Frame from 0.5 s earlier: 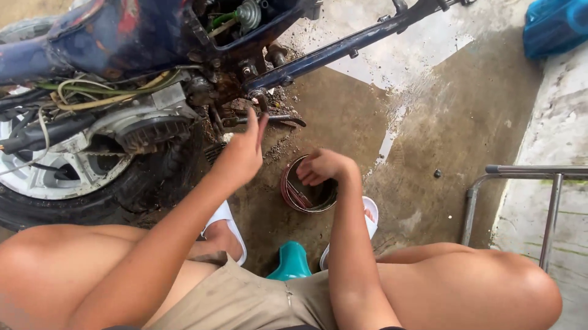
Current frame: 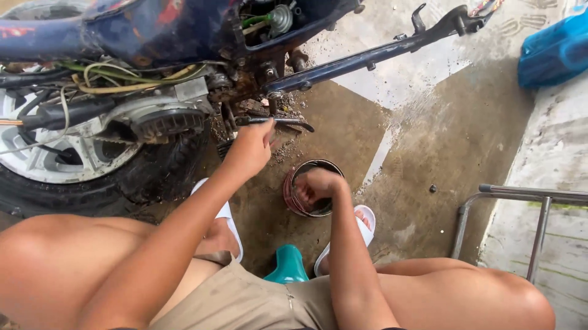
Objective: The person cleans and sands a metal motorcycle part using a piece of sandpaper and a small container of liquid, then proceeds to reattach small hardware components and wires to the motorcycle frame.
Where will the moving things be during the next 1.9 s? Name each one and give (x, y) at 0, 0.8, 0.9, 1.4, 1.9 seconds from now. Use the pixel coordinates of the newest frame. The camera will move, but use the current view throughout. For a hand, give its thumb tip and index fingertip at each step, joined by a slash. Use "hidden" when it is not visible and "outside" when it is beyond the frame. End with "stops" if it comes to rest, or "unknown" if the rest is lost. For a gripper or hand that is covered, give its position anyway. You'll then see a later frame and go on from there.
folded reddish sandpaper: (270, 131) (277, 123) (273, 123) (324, 79) (275, 88)
small dark metal part: hidden (285, 142) (279, 138) (257, 116) (255, 123)
left hand: (266, 139)/(273, 140) (284, 126)/(293, 124) (279, 128)/(284, 118) (268, 118)/(263, 108) (265, 125)/(262, 116)
right hand: (296, 184)/(299, 192) (271, 152)/(278, 133) (267, 149)/(272, 135) (329, 101)/(316, 88) (285, 97)/(276, 98)

